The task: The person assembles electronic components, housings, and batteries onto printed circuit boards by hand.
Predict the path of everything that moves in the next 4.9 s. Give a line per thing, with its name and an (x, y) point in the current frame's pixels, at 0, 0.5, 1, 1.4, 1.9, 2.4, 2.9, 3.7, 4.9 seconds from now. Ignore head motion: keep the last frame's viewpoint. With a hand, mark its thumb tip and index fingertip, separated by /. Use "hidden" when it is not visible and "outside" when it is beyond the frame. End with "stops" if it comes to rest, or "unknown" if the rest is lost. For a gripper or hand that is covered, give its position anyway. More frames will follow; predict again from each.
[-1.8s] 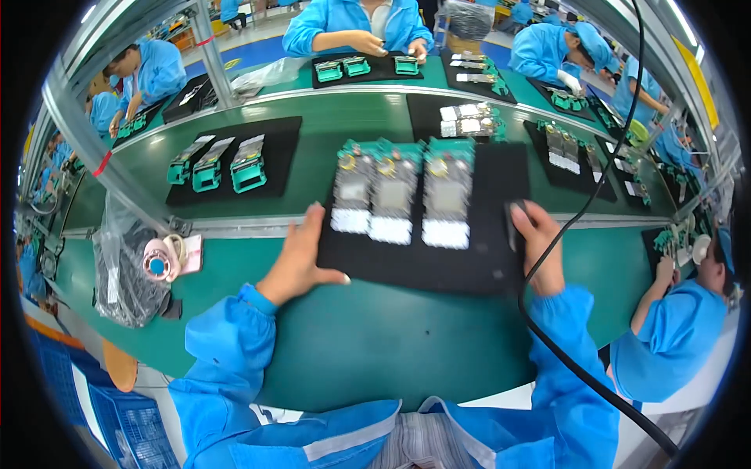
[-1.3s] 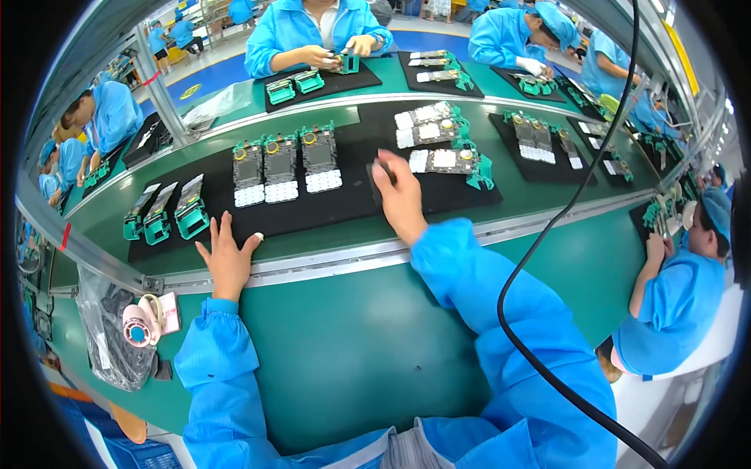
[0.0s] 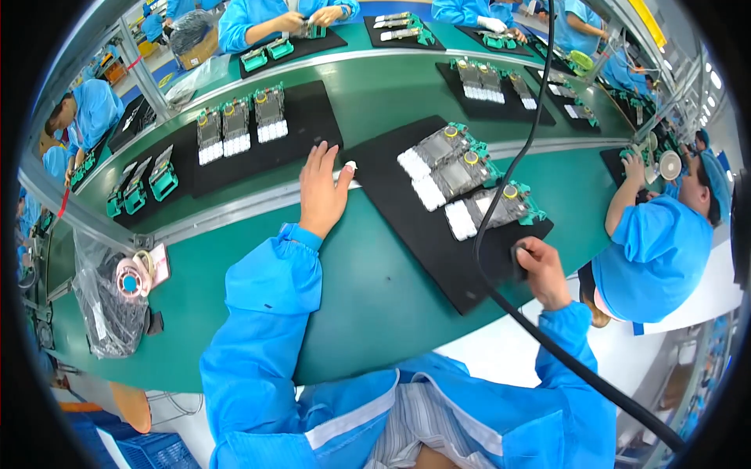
black foam mat: (446, 211) (365, 302) (347, 299) stops
circuit board with green housing: (435, 148) (321, 291) (298, 309) (302, 316) (298, 315) (304, 344) (313, 336) (317, 328) (307, 326)
circuit board with green housing: (455, 177) (369, 279) (367, 270) (374, 265) stops
circuit board with green housing: (493, 210) (412, 266) (418, 245) stops
small flat black pry tool: (519, 260) (450, 252) (350, 346) (329, 344) (324, 343) (333, 355) (306, 304) (310, 315) (303, 338)
left hand: (349, 171)/(335, 151) (287, 335)/(279, 325) (292, 338)/(282, 324) (307, 345)/(299, 340) (303, 341)/(295, 342) (270, 351)/(270, 321) (288, 334)/(285, 313) (292, 321)/(291, 304) (283, 335)/(285, 303)
right hand: (515, 247)/(513, 244) (447, 263)/(447, 256) (353, 346)/(350, 336) (327, 343)/(328, 330) (319, 338)/(318, 327) (325, 375)/(319, 352) (301, 328)/(299, 319) (310, 320)/(304, 300) (311, 355)/(305, 345)

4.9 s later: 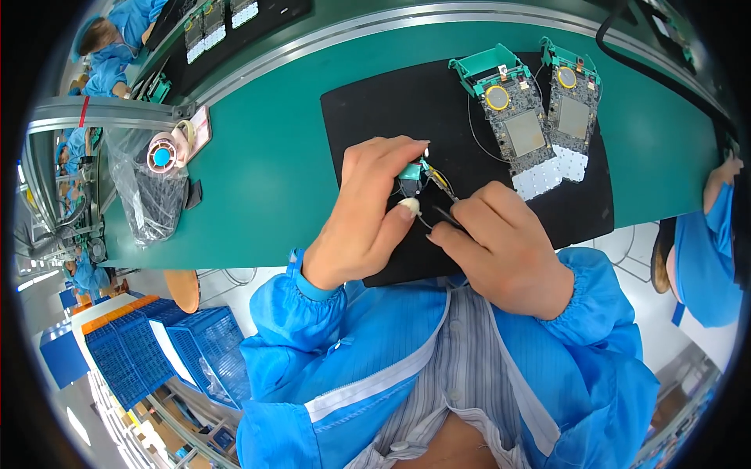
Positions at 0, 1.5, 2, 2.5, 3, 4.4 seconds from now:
circuit board with green housing: (449, 193) (440, 192) (434, 190) (432, 195) (433, 199) (422, 202)
small flat black pry tool: (447, 217) (452, 201) (445, 198) (444, 203) (444, 205) (437, 237)
left hand: (404, 210)/(421, 149) (403, 217)/(414, 229) (400, 217)/(410, 227) (400, 219)/(408, 229) (402, 221)/(407, 234) (395, 222)/(402, 231)
right hand: (458, 248)/(453, 229) (434, 224)/(440, 217) (426, 220)/(434, 214) (424, 222)/(433, 219) (426, 224)/(431, 219) (417, 231)/(419, 216)

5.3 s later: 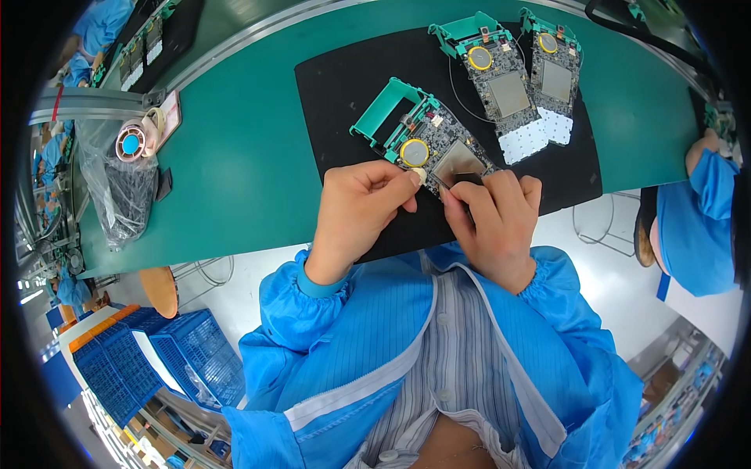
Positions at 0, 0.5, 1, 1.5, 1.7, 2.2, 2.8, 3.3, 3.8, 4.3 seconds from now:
circuit board with green housing: (437, 148) (436, 147) (435, 143) (434, 152) (434, 151) (432, 151) (426, 162) (428, 162) stops
small flat black pry tool: (466, 184) (454, 195) (464, 196) (472, 192) (470, 188) (480, 196) (488, 191) (484, 125) (468, 116) (463, 105)
left hand: (413, 174)/(416, 188) (420, 174)/(415, 187) (413, 175)/(407, 185) (419, 184)/(411, 195) (421, 181)/(407, 193) (412, 180)/(405, 193) (414, 207)/(406, 215) (432, 113)/(431, 97) (423, 99)/(424, 83) (419, 101)/(441, 69)
right hand: (447, 196)/(458, 188) (440, 186)/(447, 169) (451, 190)/(458, 169) (490, 210)/(478, 196) (470, 232)/(461, 222) (464, 200)/(464, 182) (477, 197)/(476, 173) (479, 126)/(479, 101) (461, 114)/(459, 93) (452, 108)/(453, 101)

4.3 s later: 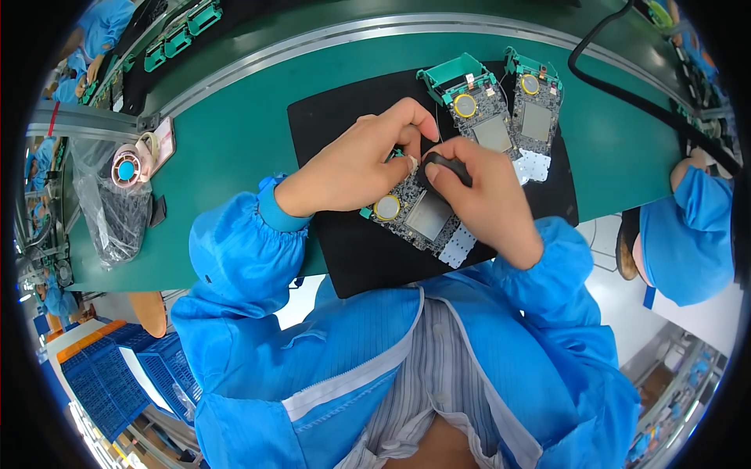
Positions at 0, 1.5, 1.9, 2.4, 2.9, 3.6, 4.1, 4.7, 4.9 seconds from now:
circuit board with green housing: (415, 205) (349, 153) stops
circuit board with green housing: (482, 123) (455, 163) (453, 161) (450, 158) (471, 192) (473, 198) (471, 202) stops
small flat black pry tool: (445, 170) (548, 181) (511, 217) (505, 209) (536, 241) (527, 185) (533, 173) (545, 191) (557, 186)
left hand: (405, 168)/(427, 138) (462, 227)/(459, 205) (473, 213)/(465, 209) (467, 207)/(461, 196) (453, 219)/(488, 169) (472, 187)/(490, 157) (476, 182)/(500, 164) (479, 182)/(506, 167) (478, 189)/(503, 166)
right hand: (435, 173)/(436, 165) (552, 169)/(545, 160) (502, 209)/(512, 197) (493, 204)/(499, 189) (519, 241)/(525, 217) (518, 185)/(518, 160) (529, 173)/(529, 151) (525, 191)/(537, 183) (545, 188)/(548, 172)

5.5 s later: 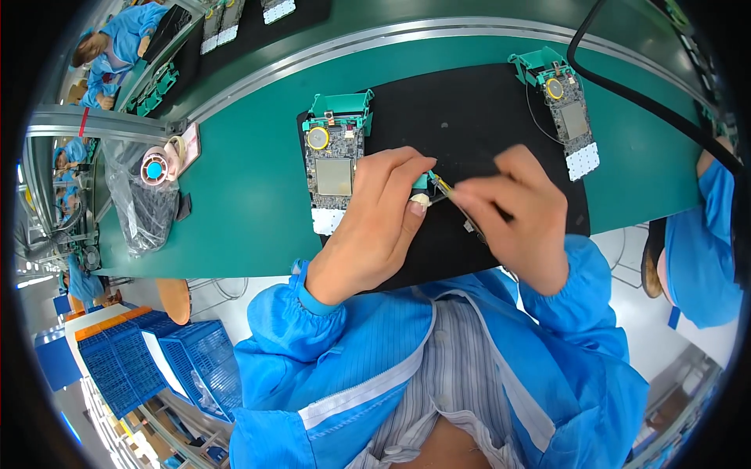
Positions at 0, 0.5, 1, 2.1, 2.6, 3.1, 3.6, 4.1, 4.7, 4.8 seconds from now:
circuit board with green housing: (458, 203) (472, 181) (474, 180) (469, 184) (465, 182) (462, 178) (464, 177) (467, 187) (478, 187) (481, 187)
small flat black pry tool: (499, 205) (495, 199) (482, 191) (470, 224) (466, 223) (464, 219) (466, 216) (472, 225) (502, 212) (505, 211)
left hand: (415, 205)/(429, 162) (424, 209)/(432, 182) (440, 205)/(448, 223) (436, 208)/(441, 222) (434, 208)/(439, 220) (432, 203)/(437, 214) (434, 204)/(438, 216) (436, 211)/(441, 221) (460, 208)/(459, 225) (462, 208)/(460, 225)
right hand: (458, 199)/(467, 187) (459, 212)/(470, 197) (467, 217)/(474, 208) (457, 221)/(461, 199) (453, 221)/(454, 197) (451, 219)/(454, 192) (453, 217)/(458, 189) (465, 223)/(464, 203) (485, 224)/(491, 218) (488, 225)/(495, 213)

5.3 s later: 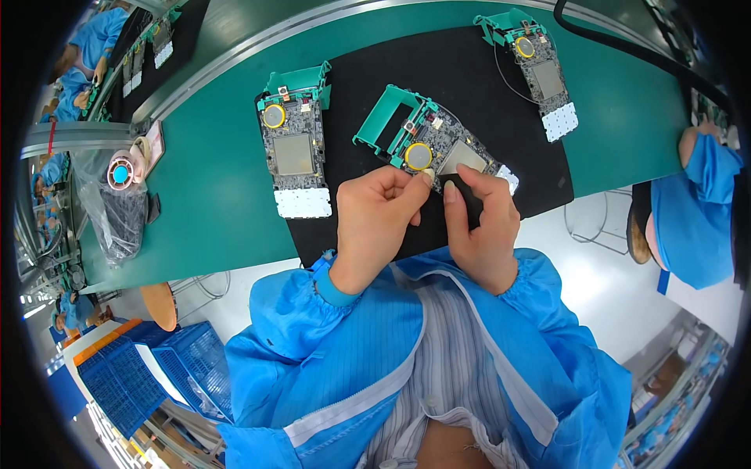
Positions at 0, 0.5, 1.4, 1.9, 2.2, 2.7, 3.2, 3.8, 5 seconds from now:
circuit board with green housing: (441, 148) (419, 157) (415, 161) (414, 157) (421, 160) (433, 142) (428, 135) (424, 138) (415, 155)
small flat black pry tool: (461, 195) (484, 186) (460, 200) (468, 205) (494, 127) (479, 114) (470, 117) (463, 118) (444, 107)
left hand: (426, 174)/(423, 193) (399, 172)/(399, 187) (406, 181)/(401, 194) (406, 185)/(400, 198) (397, 146)/(393, 132) (431, 104)/(432, 91) (424, 101)/(426, 91) (423, 99)/(422, 87) (412, 106)/(424, 80)
right hand: (446, 191)/(457, 169) (472, 186)/(473, 164) (453, 208)/(451, 199) (456, 202)/(464, 190) (490, 118)/(488, 115) (472, 107)/(473, 103) (452, 111)/(456, 105) (446, 111)/(450, 108) (429, 113)/(444, 113)

